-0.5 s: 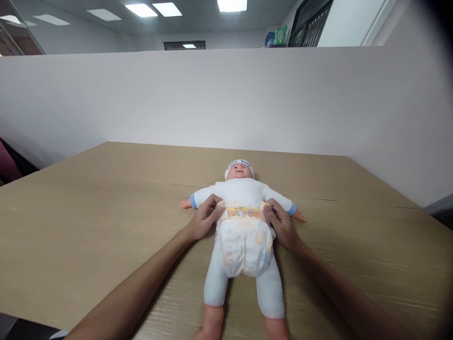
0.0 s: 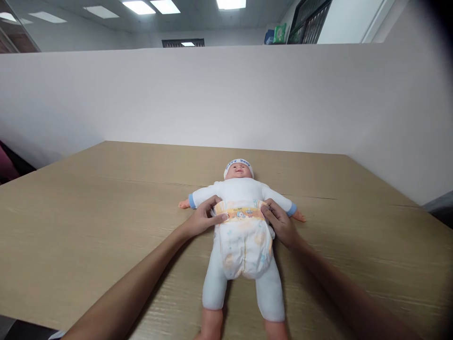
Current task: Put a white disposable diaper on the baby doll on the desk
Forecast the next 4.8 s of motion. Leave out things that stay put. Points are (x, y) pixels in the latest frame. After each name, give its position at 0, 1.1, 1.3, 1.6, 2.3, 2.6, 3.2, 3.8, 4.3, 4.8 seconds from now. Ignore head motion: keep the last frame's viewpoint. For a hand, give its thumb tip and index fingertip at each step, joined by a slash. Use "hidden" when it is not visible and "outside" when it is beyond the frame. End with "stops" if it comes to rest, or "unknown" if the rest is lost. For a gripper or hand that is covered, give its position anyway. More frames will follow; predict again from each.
left hand: (228, 216)/(221, 212) (221, 205)/(220, 196) (222, 208)/(214, 210) (228, 209)/(213, 216) (217, 201)/(214, 215) (221, 202)/(215, 214) (219, 204)/(215, 217) (222, 210)/(216, 219) (228, 215)/(216, 216) (227, 209)/(217, 209)
right hand: (262, 206)/(267, 216) (270, 204)/(267, 204) (270, 204)/(267, 206) (268, 205)/(265, 208) stops

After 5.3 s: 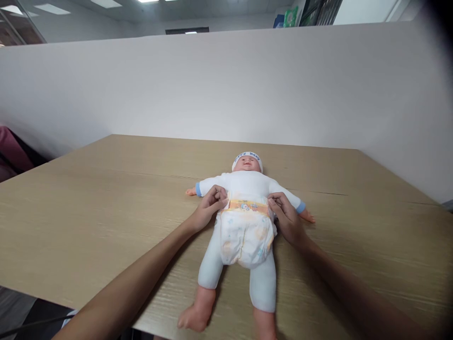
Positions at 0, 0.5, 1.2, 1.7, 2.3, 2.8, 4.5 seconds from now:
baby doll in white outfit: (246, 205) (246, 205) (246, 205) (247, 205) (247, 205) (245, 206) outside
white diaper with orange print: (246, 230) (246, 231) (246, 231) (247, 230) (247, 230) (251, 231) outside
left hand: (228, 199)/(223, 200) (233, 204)/(225, 200) (234, 203)/(226, 200) (214, 185)/(213, 185) (212, 187)/(208, 188) (219, 186)/(218, 195) outside
right hand: (270, 200)/(268, 202) (268, 203)/(267, 202) (264, 203)/(267, 201) (299, 190)/(300, 193) (285, 194)/(280, 189) (273, 201)/(268, 191) outside

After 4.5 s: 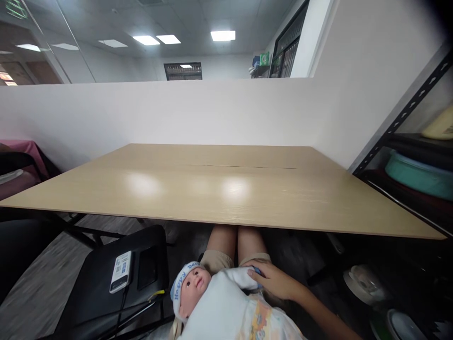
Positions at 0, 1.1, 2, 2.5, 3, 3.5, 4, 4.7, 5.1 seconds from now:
white diaper with orange print: (269, 323) (260, 310) stops
left hand: (211, 308)/(216, 300) (242, 263)/(242, 267) stops
right hand: (249, 271)/(240, 267) (248, 249)/(242, 253) (252, 249)/(245, 247) stops

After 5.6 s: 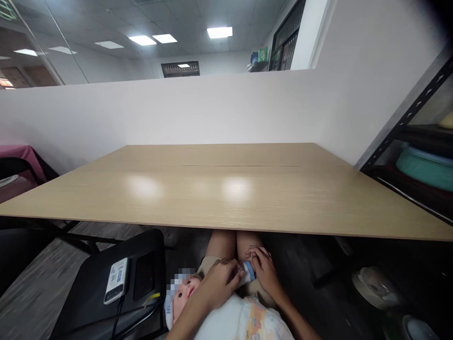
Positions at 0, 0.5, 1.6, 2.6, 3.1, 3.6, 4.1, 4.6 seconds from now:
baby doll in white outfit: (224, 319) (224, 318) (219, 315) (217, 305) stops
black smartphone: (144, 278) (144, 278) (144, 278) (158, 260) (179, 248) (177, 249) (182, 252) (182, 251)
left hand: (242, 271)/(242, 276) (242, 271)/(241, 276) (153, 314)/(150, 308) (170, 265)/(156, 268) (190, 266)/(174, 255) (190, 270)/(172, 248) stops
right hand: (254, 254)/(247, 256) (254, 254)/(248, 256) (254, 253)/(247, 254) (181, 263)/(182, 262) (178, 268)/(184, 248) (179, 250)/(184, 247) (190, 230)/(186, 232) (184, 237)/(184, 237)

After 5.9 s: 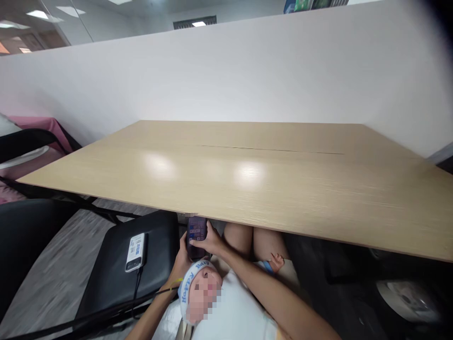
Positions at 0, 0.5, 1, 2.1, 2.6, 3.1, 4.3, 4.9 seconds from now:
black smartphone: (197, 236) (197, 237) (197, 237) (199, 237) (189, 239) (159, 250) (164, 249) (163, 251)
left hand: (205, 256)/(189, 230) (205, 256)/(190, 230) (205, 257)/(189, 230) (204, 257)/(190, 230) (197, 261)/(183, 232) (171, 263)/(154, 250) (172, 242)/(157, 236) (173, 260)/(151, 261)
right hand: (191, 243)/(199, 226) (191, 243)/(200, 225) (191, 245)/(199, 225) (194, 233)/(199, 224) (198, 228)/(198, 231) (200, 225)/(200, 229) (220, 241)/(218, 249) (218, 239)/(216, 249)

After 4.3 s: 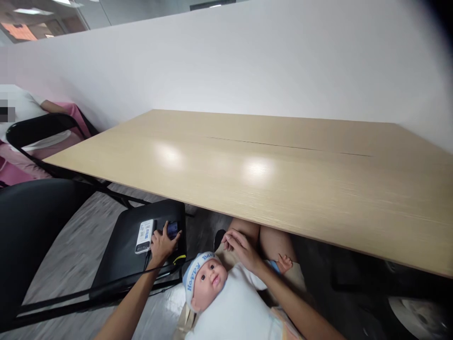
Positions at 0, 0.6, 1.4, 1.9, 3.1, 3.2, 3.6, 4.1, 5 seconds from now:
black smartphone: (171, 236) (170, 238) (192, 225) (198, 227) (199, 227) (199, 227) (199, 227) (199, 227) (185, 231)
left hand: (178, 231)/(165, 223) (179, 247)/(159, 246) (200, 238)/(184, 228) (207, 243)/(189, 225) (206, 242)/(190, 224) (206, 242)/(190, 224) (206, 242)/(190, 224) (206, 243)/(190, 224) (193, 245)/(178, 231)
right hand: (227, 235)/(224, 243) (225, 234)/(222, 243) (185, 237)/(196, 224) (199, 222)/(199, 219) (198, 225)/(200, 221) (198, 225)/(200, 220) (197, 225)/(200, 221) (197, 225)/(200, 220) (198, 226)/(199, 231)

